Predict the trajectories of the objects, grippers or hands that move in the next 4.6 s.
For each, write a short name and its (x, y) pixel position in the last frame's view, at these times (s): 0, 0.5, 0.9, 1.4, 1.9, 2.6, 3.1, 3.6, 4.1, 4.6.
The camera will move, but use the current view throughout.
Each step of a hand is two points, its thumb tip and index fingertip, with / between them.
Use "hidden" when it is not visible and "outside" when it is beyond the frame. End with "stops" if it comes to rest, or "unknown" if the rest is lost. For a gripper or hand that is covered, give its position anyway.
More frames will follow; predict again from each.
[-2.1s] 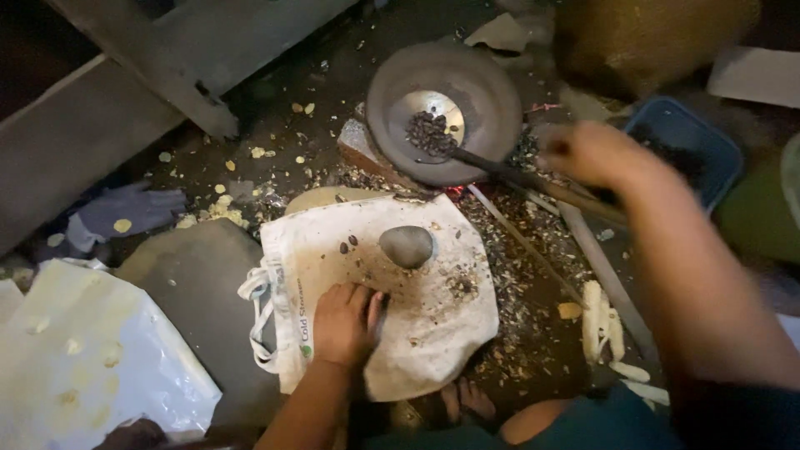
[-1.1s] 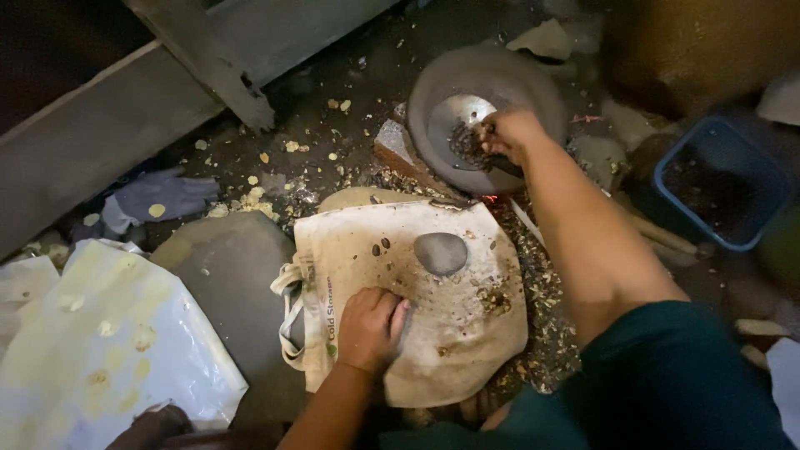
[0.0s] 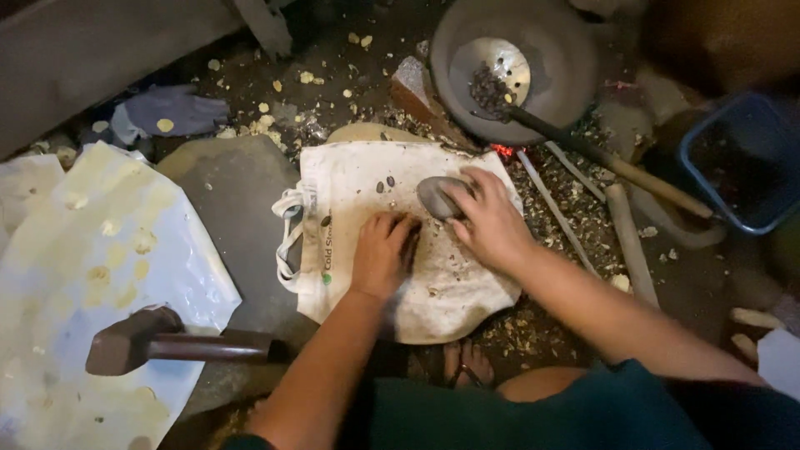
round grey stone: (442, 196) (450, 213) (442, 223) (414, 215) (422, 206) (413, 202) (404, 207) (399, 202) (423, 199) (446, 202)
handful of roasted nuts: (410, 240) (412, 232) (389, 230) (386, 222) (387, 219) (367, 226) (378, 219) (379, 222) (412, 224) (412, 224)
left hand: (410, 244)/(415, 220) (427, 239)/(420, 228) (400, 237)/(399, 222) (400, 233)/(393, 215) (394, 224)/(390, 220) (380, 234)/(376, 227) (377, 238)/(369, 218) (392, 236)/(377, 226) (328, 217)/(328, 215) (416, 208)/(405, 176)
right hand: (451, 223)/(445, 192) (446, 235)/(445, 200) (434, 238)/(441, 208) (417, 234)/(418, 199) (418, 221)/(428, 195) (414, 222)/(414, 191) (407, 231)/(402, 195) (398, 217)/(403, 192) (426, 218)/(433, 189) (444, 218)/(452, 190)

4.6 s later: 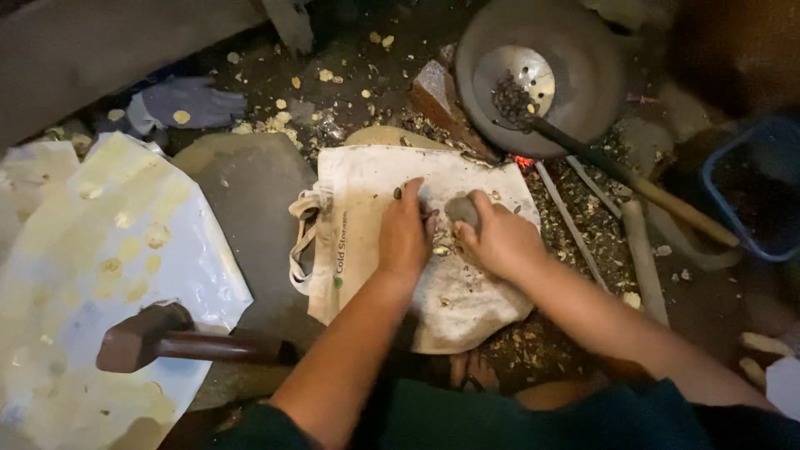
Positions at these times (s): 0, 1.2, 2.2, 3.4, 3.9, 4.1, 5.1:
round grey stone: (462, 212) (490, 216) stops
heavy brown hammer: (162, 340) (162, 340) (162, 340) (162, 340) (209, 276) (185, 188) (163, 187)
handful of roasted nuts: (436, 231) (431, 232) (360, 243) outside (111, 251) (163, 232) (100, 305)
left hand: (431, 217)/(422, 185) (400, 234)/(401, 221) (359, 212)/(370, 216) outside (131, 277)/(135, 264) (181, 231)/(159, 208) (123, 306)/(107, 299)
right hand: (460, 230)/(469, 201) (452, 258)/(450, 240) (438, 246)/(437, 235) (228, 351)/(228, 318) (206, 305)/(241, 282) (194, 228)/(225, 211) (176, 229)/(211, 196)

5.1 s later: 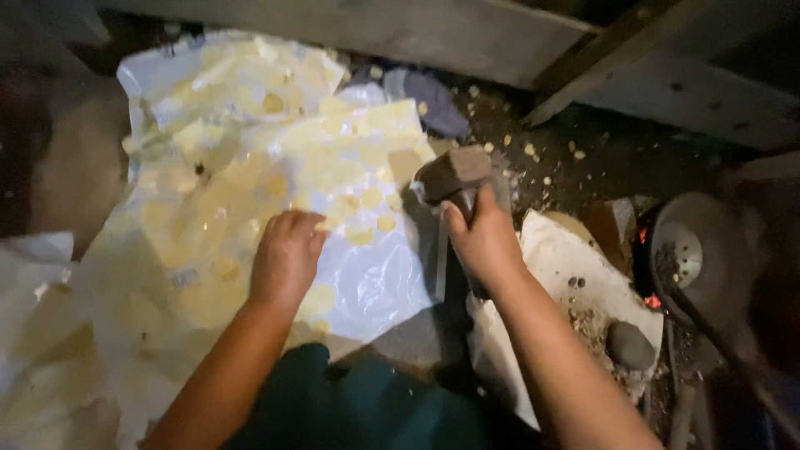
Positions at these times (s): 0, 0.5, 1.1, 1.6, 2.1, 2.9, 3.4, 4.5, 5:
heavy brown hammer: (454, 177) (516, 191) (447, 209) (422, 213) (488, 221) (398, 264) (340, 229) (329, 253) (326, 261)
left hand: (326, 236)/(323, 223) (395, 232)/(401, 227) (385, 304)/(391, 282) (329, 232)/(330, 223) (374, 262)/(375, 253) (272, 235)/(273, 229) (293, 252)/(283, 216) (241, 260)/(239, 237) unknown
right hand: (442, 214)/(469, 203) (484, 235)/(496, 238) (429, 242)/(459, 234) (415, 244)/(445, 230) (459, 267)/(479, 269) (395, 292)/(421, 288) (350, 268)/(367, 256) (333, 290)/(357, 265) (675, 296)/(679, 301)

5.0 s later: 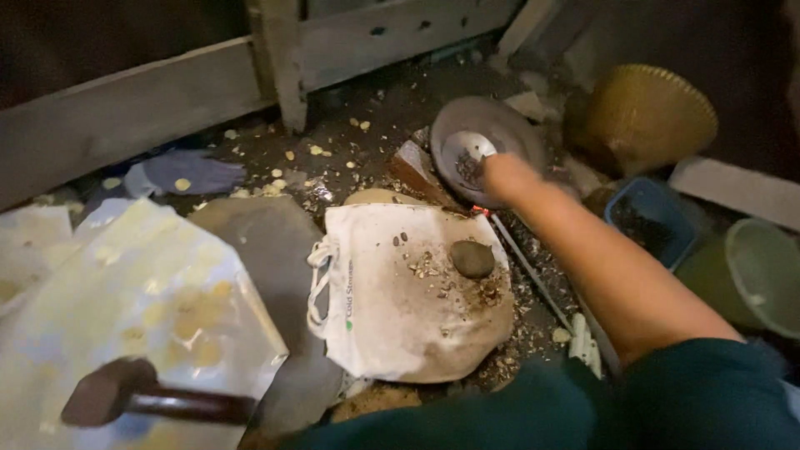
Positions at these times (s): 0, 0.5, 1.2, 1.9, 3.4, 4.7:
round grey stone: (472, 259) (472, 259) (472, 259) (464, 259) (443, 267) (445, 267)
handful of roasted nuts: hidden (461, 155) (397, 283) (416, 284) (403, 280) (413, 277)
right hand: (480, 187)/(487, 188) (455, 168)/(470, 157) (419, 271)/(408, 253) (463, 275)/(463, 246) (437, 273)/(445, 253) (446, 280)/(448, 254)

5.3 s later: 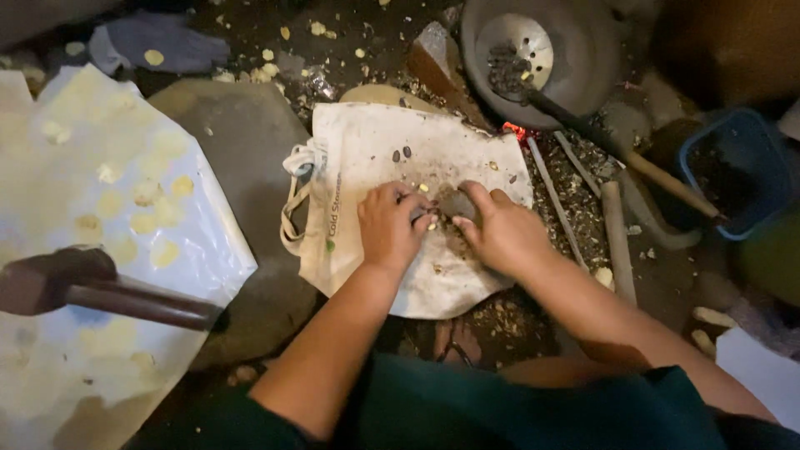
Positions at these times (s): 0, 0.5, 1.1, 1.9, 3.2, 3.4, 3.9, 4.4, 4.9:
round grey stone: (456, 205) (450, 202) (416, 211) (401, 204) (481, 188) stops
handful of roasted nuts: (428, 210) (398, 211) (390, 225) (405, 231) (423, 224) (424, 195) (392, 219) (420, 248) (443, 242)
left hand: (429, 223)/(423, 211) (396, 217)/(397, 207) (388, 236)/(387, 214) (374, 207)/(372, 178) (415, 240)/(414, 217) (411, 238)/(415, 213) (387, 194)/(402, 207) (427, 219)/(439, 229) (429, 228)/(441, 229)
right hand: (458, 228)/(459, 191) (445, 220)/(455, 191) (422, 233)/(423, 200) (407, 224)/(401, 188) (435, 236)/(435, 226) (431, 201)/(425, 190) (473, 249)/(475, 246) (463, 245)/(461, 241) (435, 243)/(425, 230)

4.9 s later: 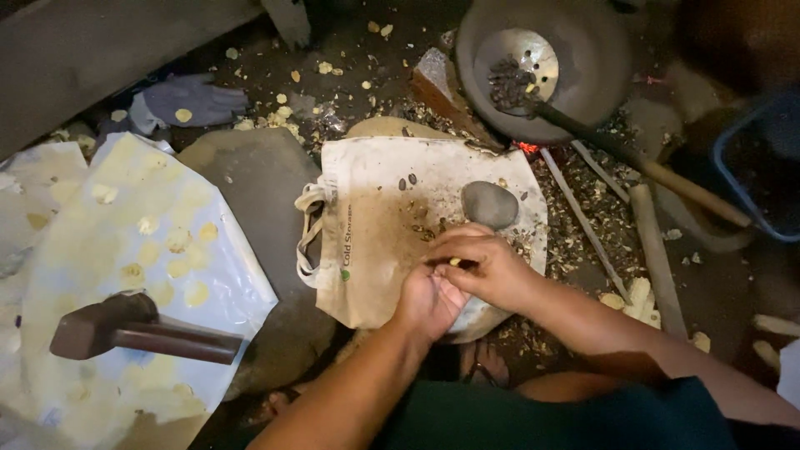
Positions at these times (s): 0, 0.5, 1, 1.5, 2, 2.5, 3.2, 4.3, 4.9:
heavy brown hammer: (119, 329) (119, 329) (119, 329) (119, 329) (104, 292) outside (95, 325) (130, 325) (46, 319)
handful of roasted nuts: (454, 262) (449, 291) (359, 228) (78, 349) (92, 338) (106, 326) hidden hidden (92, 366)
left hand: (441, 248)/(453, 249) (448, 251)/(467, 258) (370, 213)/(377, 214) (82, 340)/(90, 329) (95, 356)/(83, 349) (116, 330)/(109, 328) (82, 379)/(65, 370) (75, 383)/(69, 375) (109, 365)/(69, 356)
right hand: (443, 267)/(432, 254) (466, 234)/(456, 224) (481, 229)/(463, 201) (179, 338)/(178, 292) (121, 329)/(142, 296) (36, 341)/(49, 342) (115, 344)/(129, 310) (154, 351)/(177, 318) (90, 373)/(94, 348)

